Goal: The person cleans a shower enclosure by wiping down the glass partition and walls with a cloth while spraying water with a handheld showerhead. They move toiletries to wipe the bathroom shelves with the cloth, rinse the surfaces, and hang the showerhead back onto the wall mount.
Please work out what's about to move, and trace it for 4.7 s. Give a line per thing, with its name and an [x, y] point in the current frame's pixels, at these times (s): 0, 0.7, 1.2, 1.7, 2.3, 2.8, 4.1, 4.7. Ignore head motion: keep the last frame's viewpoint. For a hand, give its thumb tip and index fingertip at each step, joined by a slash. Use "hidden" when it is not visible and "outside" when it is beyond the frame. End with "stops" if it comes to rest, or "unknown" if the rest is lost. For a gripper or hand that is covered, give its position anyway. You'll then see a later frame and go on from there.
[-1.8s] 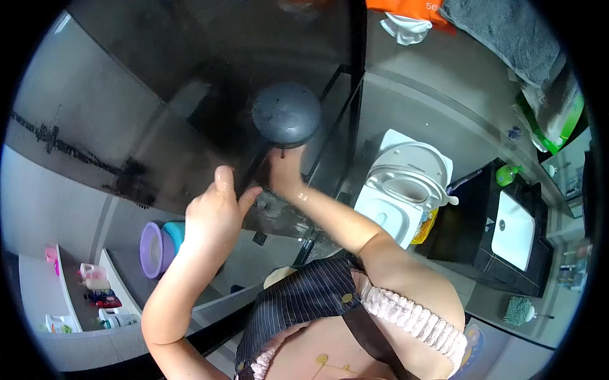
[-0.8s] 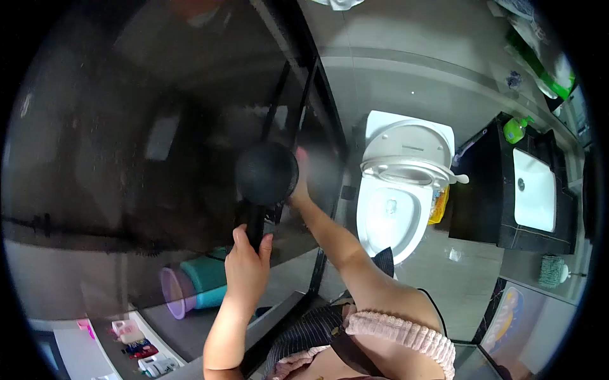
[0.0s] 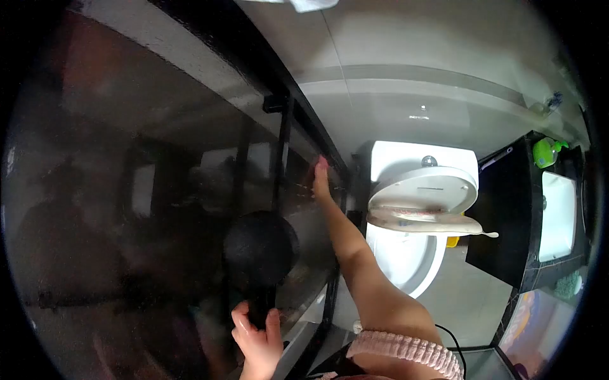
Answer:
black handheld showerhead: [260, 256] [245, 278] [290, 327] [330, 325] [327, 273] [333, 265] [259, 371] [230, 373]
pink cleaning cloth: [322, 164] [324, 189] [292, 219] [323, 272] [328, 181] [343, 191] [285, 319] [265, 340]
sliding glass shower door: [152, 209] [152, 209] [152, 209] [152, 209] [152, 209] [152, 209] [159, 310] [154, 332]
left hand: [266, 312]/[250, 302] [265, 328]/[250, 316] [292, 358]/[272, 353] [325, 341]/[318, 337] [332, 286]/[327, 280] [338, 277]/[328, 274] outside/[271, 378] outside
right hand: [318, 160]/[317, 155] [324, 188]/[323, 178] [278, 233]/[282, 219] [316, 280]/[319, 268] [333, 186]/[328, 171] [347, 190]/[343, 184] [274, 323]/[280, 310] [251, 358]/[254, 336]

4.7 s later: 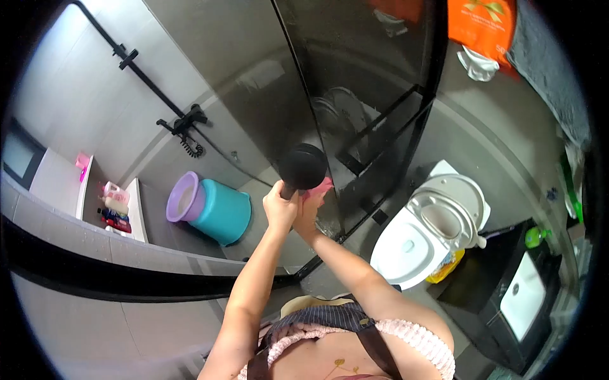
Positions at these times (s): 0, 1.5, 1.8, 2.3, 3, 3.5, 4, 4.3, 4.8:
black handheld showerhead: [302, 169] [145, 222] [129, 232] [125, 277] [158, 323] [137, 322] [143, 336] stops
pink cleaning cloth: [321, 188] outside hidden hidden [81, 94] hidden hidden hidden hidden
sliding glass shower door: [271, 104] [25, 262] stops
left hand: [296, 189]/[292, 181] [157, 252]/[139, 257] [143, 257]/[133, 263] [143, 283]/[127, 281] [163, 299]/[170, 298] [146, 305]/[149, 304] [142, 309]/[146, 305] [144, 307]/[147, 304] [152, 310]/[158, 305]
right hand: [296, 194]/[311, 183] [144, 5]/outside unknown

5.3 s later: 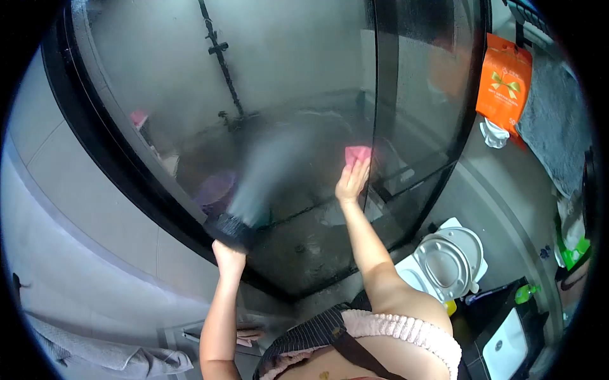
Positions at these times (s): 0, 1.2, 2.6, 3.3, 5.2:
black handheld showerhead: [230, 232] [296, 248] [299, 275] [298, 270] hidden
pink cleaning cloth: [358, 157] [354, 224] [275, 254] [311, 228] [346, 267]
left hand: [237, 229]/[238, 227] [281, 250]/[278, 243] [277, 274]/[268, 272] [275, 269]/[267, 269] [283, 287]/[275, 285]
right hand: [345, 164]/[362, 151] [351, 218]/[358, 221] [276, 261]/[263, 259] [308, 235]/[299, 232] [350, 265]/[351, 263]

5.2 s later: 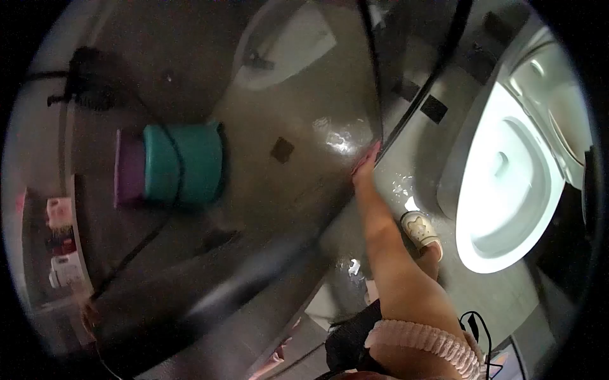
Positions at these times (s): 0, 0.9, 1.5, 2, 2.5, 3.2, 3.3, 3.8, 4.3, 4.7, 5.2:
black handheld showerhead: hidden outside hidden hidden hidden hidden hidden [59, 236] [38, 100] hidden hidden
pink cleaning cloth: [369, 157] [266, 261] outside [99, 355] [43, 263] hidden hidden [90, 26] outside outside hidden
right hand: [376, 150]/[376, 142] [275, 244]/[255, 243] [72, 351]/[69, 353] [79, 332]/[68, 321] unknown

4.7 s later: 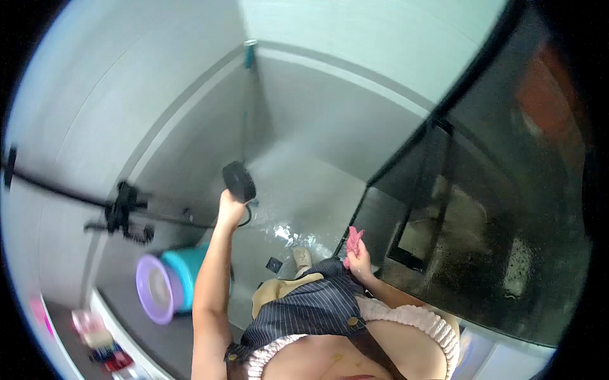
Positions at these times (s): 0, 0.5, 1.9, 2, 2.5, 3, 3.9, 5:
black handheld showerhead: [239, 182] [306, 117] outside outside [379, 21] [480, 10] [361, 148] [362, 126]
pink cleaning cloth: [353, 242] [355, 219] hidden hidden [478, 116] hidden [525, 145] [426, 124]
left hand: [250, 196]/[248, 192] [311, 128]/[310, 121] [401, 12]/[402, 15] [401, 15]/[401, 19] [372, 45]/[371, 48] [476, 52]/[470, 55] [339, 165]/[338, 163] [351, 140]/[355, 136]
right hand: [349, 250]/[351, 238] [348, 232]/[354, 217] unknown

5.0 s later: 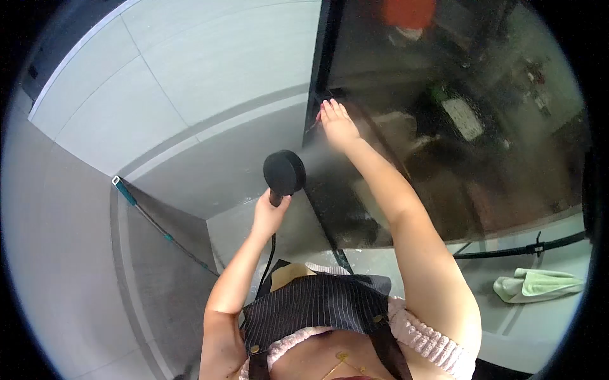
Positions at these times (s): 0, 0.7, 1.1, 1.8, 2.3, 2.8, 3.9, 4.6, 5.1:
black handheld showerhead: [284, 176] [290, 154] [308, 204] [316, 251] [323, 248] [316, 257] [274, 266] [275, 268] [276, 270]
pink cleaning cloth: [322, 114] [328, 123] [388, 225] [345, 246] [344, 249] [349, 263] [341, 311] [349, 313] [351, 320]
left hand: [288, 196]/[286, 190] [288, 174]/[287, 170] [300, 219]/[297, 214] [304, 262]/[306, 254] [311, 258]/[311, 250] [303, 261]/[304, 254] [267, 283]/[262, 279] [269, 285]/[264, 282] [271, 286]/[264, 283]
right hand: [329, 122]/[324, 107] [342, 147]/[336, 126] [387, 243]/[389, 227] [355, 239]/[352, 235] [346, 238]/[348, 236] [353, 258]/[349, 260] [340, 306]/[339, 309] [345, 310]/[345, 312] [349, 317]/[350, 318]

